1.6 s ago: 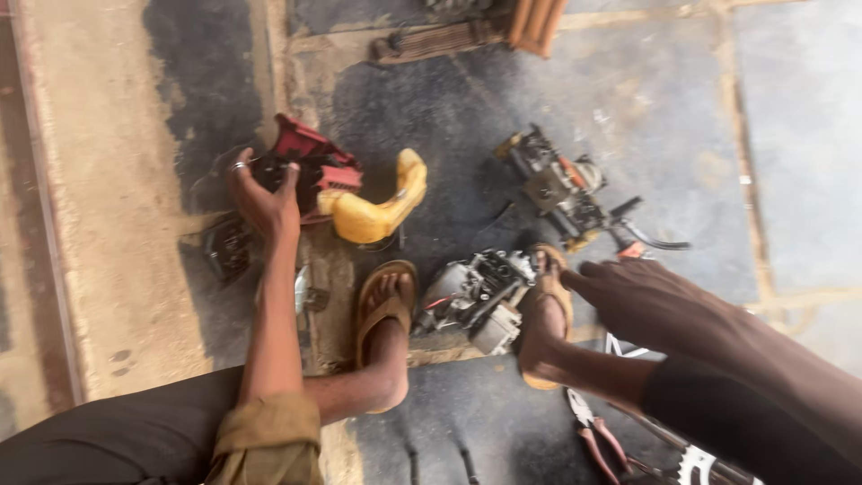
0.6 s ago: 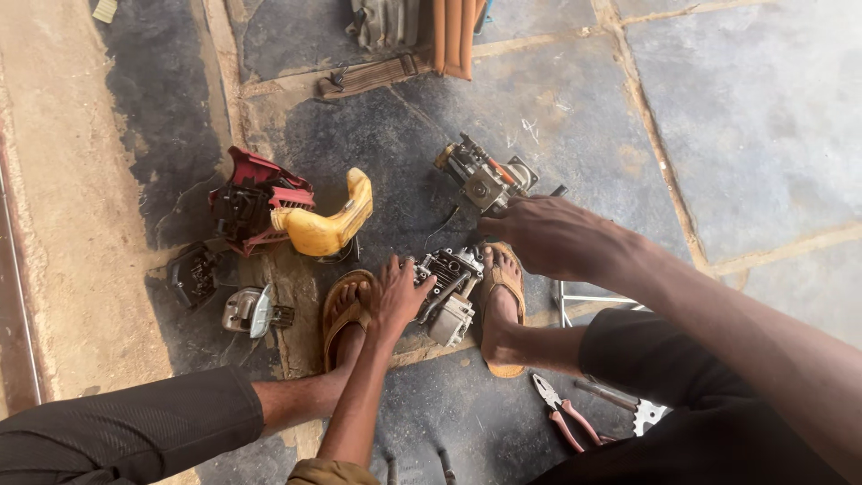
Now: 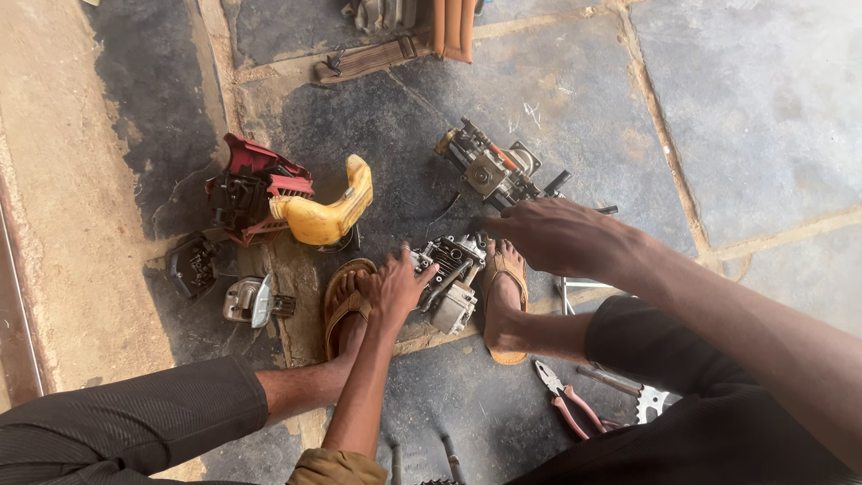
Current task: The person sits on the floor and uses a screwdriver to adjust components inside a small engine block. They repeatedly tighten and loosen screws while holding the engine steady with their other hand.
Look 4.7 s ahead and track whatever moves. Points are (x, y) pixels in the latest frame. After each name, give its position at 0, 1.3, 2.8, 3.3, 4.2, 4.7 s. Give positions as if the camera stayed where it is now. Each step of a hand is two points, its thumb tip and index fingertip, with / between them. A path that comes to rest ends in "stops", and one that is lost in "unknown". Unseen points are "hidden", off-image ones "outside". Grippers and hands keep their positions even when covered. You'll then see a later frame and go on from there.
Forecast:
silver metal engine block: (448, 280) (441, 280) (424, 272) (426, 268) (431, 263) (419, 269)
left hand: (434, 267)/(403, 246) (431, 268)/(400, 246) (389, 213)/(380, 223) (397, 239)/(378, 240) (463, 251)/(436, 230) (447, 296)/(456, 245)
right hand: (523, 234)/(478, 226) (530, 246)/(492, 231) (529, 257)/(482, 240) (534, 259)/(494, 246) (542, 258)/(499, 242) (547, 256)/(494, 236)

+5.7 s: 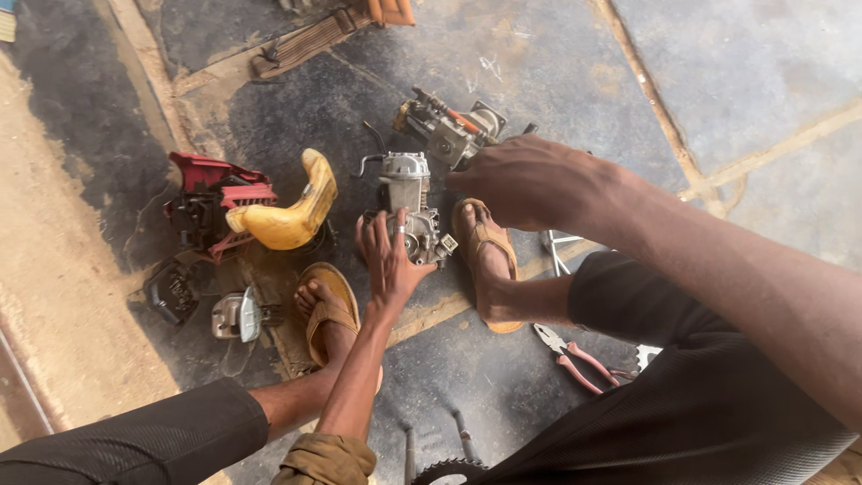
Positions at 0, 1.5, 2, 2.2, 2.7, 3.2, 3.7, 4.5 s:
silver metal engine block: (408, 209) (430, 262) (411, 264) (414, 272) (426, 275) (426, 272) (429, 271) (427, 263)
teal T-handle screwdriver: hidden hidden hidden hidden hidden (424, 201) (438, 172) (422, 192)
left hand: (437, 266)/(399, 207) (453, 327)/(426, 269) (435, 282)/(354, 235) (428, 281)/(360, 225) (441, 302)/(398, 230) (446, 303)/(406, 222) (448, 299)/(409, 221) (454, 283)/(401, 227)
right hand: (497, 195)/(463, 189) (466, 253)/(431, 197) (447, 238)/(391, 212) (425, 233)/(382, 224) (439, 230)/(406, 228) (413, 211)/(420, 212) (428, 179)/(440, 195) (430, 180)/(429, 186)

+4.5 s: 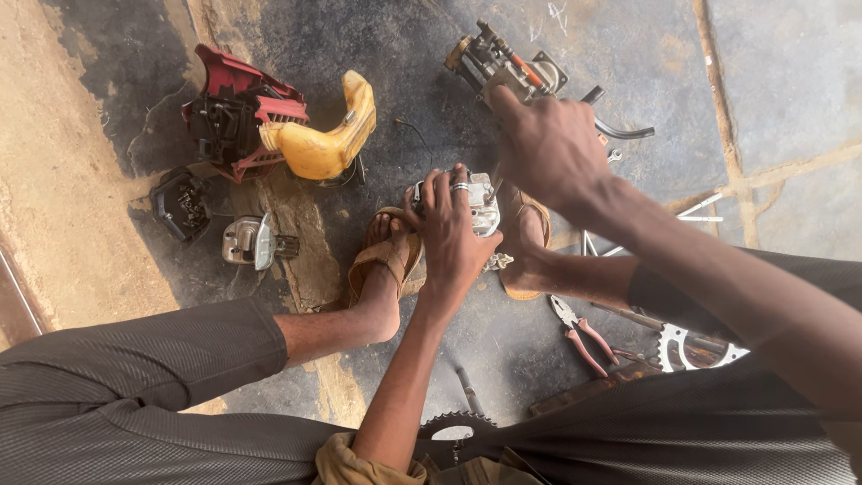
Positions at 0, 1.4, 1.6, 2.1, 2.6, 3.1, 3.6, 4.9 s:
silver metal engine block: (475, 216) (472, 210) (469, 208) (468, 200) (473, 211) (470, 209) (482, 224) (486, 221)
teal T-handle screwdriver: (501, 135) (510, 111) (499, 138) (499, 122) (502, 132) (504, 144) (507, 156) (515, 148)
left hand: (499, 241)/(456, 171) (493, 227)/(473, 172) (493, 223)/(461, 172) (502, 226)/(461, 171) (504, 228)/(481, 179) (499, 188)/(514, 176) (490, 184)/(500, 160) (520, 182)/(516, 171)
right hand: (514, 122)/(511, 128) (522, 138)/(504, 94) (505, 157)/(468, 138) (511, 168)/(479, 137) (525, 197)/(477, 172) (539, 207)/(506, 172) (502, 184)/(508, 120) (529, 170)/(507, 136)

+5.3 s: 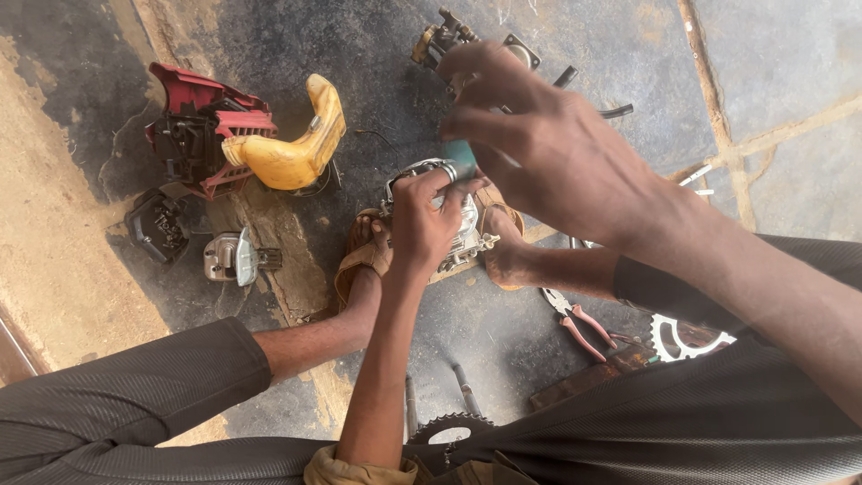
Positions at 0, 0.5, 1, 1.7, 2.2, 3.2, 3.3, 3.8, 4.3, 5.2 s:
silver metal engine block: (459, 224) (460, 227) (461, 227) (461, 226) (461, 228) (463, 229) (463, 229) (449, 217) (456, 217) (442, 247)
teal T-handle screwdriver: (461, 156) (478, 160) (489, 157) (474, 144) (473, 177) (475, 147) (475, 138) (441, 147) (453, 160) hidden
left hand: (467, 181)/(477, 162) (482, 183)/(475, 167) (465, 186)/(468, 179) (468, 193)/(473, 182) (472, 193)/(483, 179) (475, 204)/(468, 191) (476, 192)/(465, 186) (399, 168)/(411, 164) (421, 174)/(428, 173) (471, 249)/(443, 175)
right hand: (477, 129)/(453, 131) (465, 181)/(464, 139) (456, 167)/(465, 152) (456, 164)/(448, 127) (504, 191)/(463, 163) (474, 137)/(444, 114) (484, 127)/(454, 97) (443, 166)/(421, 129) (451, 145)/(442, 114) (456, 184)/(434, 141)

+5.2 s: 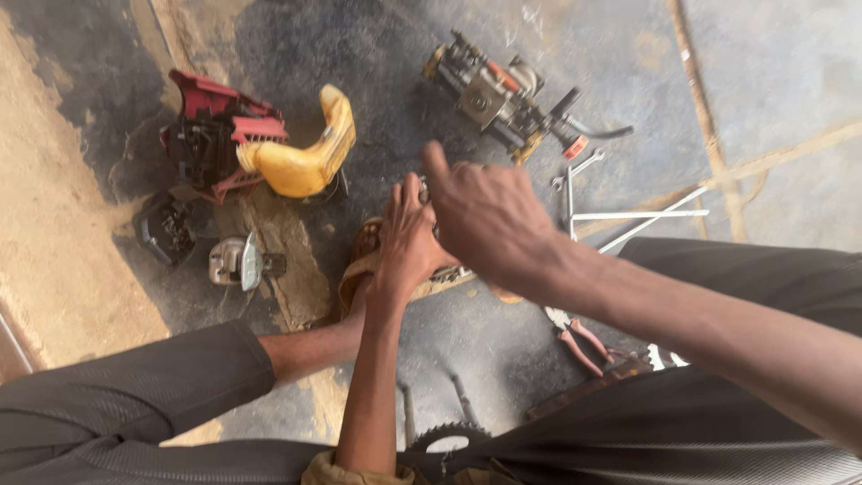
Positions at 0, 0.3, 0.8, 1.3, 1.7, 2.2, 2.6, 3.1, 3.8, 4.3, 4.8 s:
silver metal engine block: (442, 263) (454, 250) (470, 231) (453, 222) (457, 213) (439, 229) (426, 237) (435, 214) (451, 216) (447, 234) (443, 232)
teal T-handle screwdriver: hidden hidden hidden hidden hidden hidden hidden hidden (443, 171) (434, 129) (441, 148)
left hand: (470, 265)/(444, 193) (462, 228)/(455, 186) (432, 201)/(426, 175) (414, 162)/(417, 156) (385, 129)/(402, 130) (418, 162)/(413, 165) (409, 186)/(408, 174) (411, 188)/(413, 182) (445, 196)/(437, 179) (439, 188)/(436, 181) (454, 192)/(430, 170)
right hand: (460, 201)/(439, 160) (457, 235)/(414, 167) (412, 171)/(430, 181) (413, 165)/(422, 169) (397, 173)/(398, 170) (391, 182)/(399, 136) (416, 182)/(403, 167) (413, 180)/(444, 144) (422, 165)/(445, 144) (423, 151)/(422, 151) (405, 156)/(428, 105)

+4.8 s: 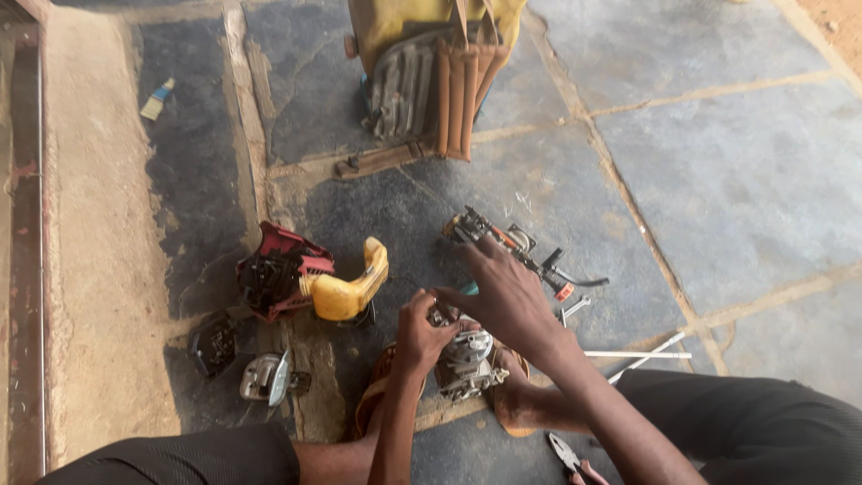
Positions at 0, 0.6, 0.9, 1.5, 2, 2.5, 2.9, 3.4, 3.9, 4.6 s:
silver metal engine block: (466, 360) (469, 355) (468, 353) (468, 349) (469, 340) (469, 342) (468, 342) (466, 343) (466, 347) (463, 354)
teal T-handle screwdriver: (467, 291) (460, 283) (458, 281) (457, 282) (463, 265) (463, 264) (453, 266) (448, 254) (458, 262) (457, 275)
left hand: (475, 325)/(455, 307) (469, 317)/(457, 303) (464, 312)/(460, 305) (464, 310)/(454, 303) (457, 303)/(456, 297) (458, 301)/(453, 295) (460, 301)/(451, 294) (457, 315)/(455, 304) (462, 320)/(454, 312) (456, 333)/(455, 321)
right hand: (441, 297)/(457, 260) (437, 293)/(437, 253) (441, 296)/(429, 280) (458, 304)/(442, 277) (455, 287)/(455, 284) (453, 289)/(452, 278) (452, 290)/(455, 277) (450, 286)/(448, 265) (448, 290)/(452, 286) (449, 297)/(455, 282)

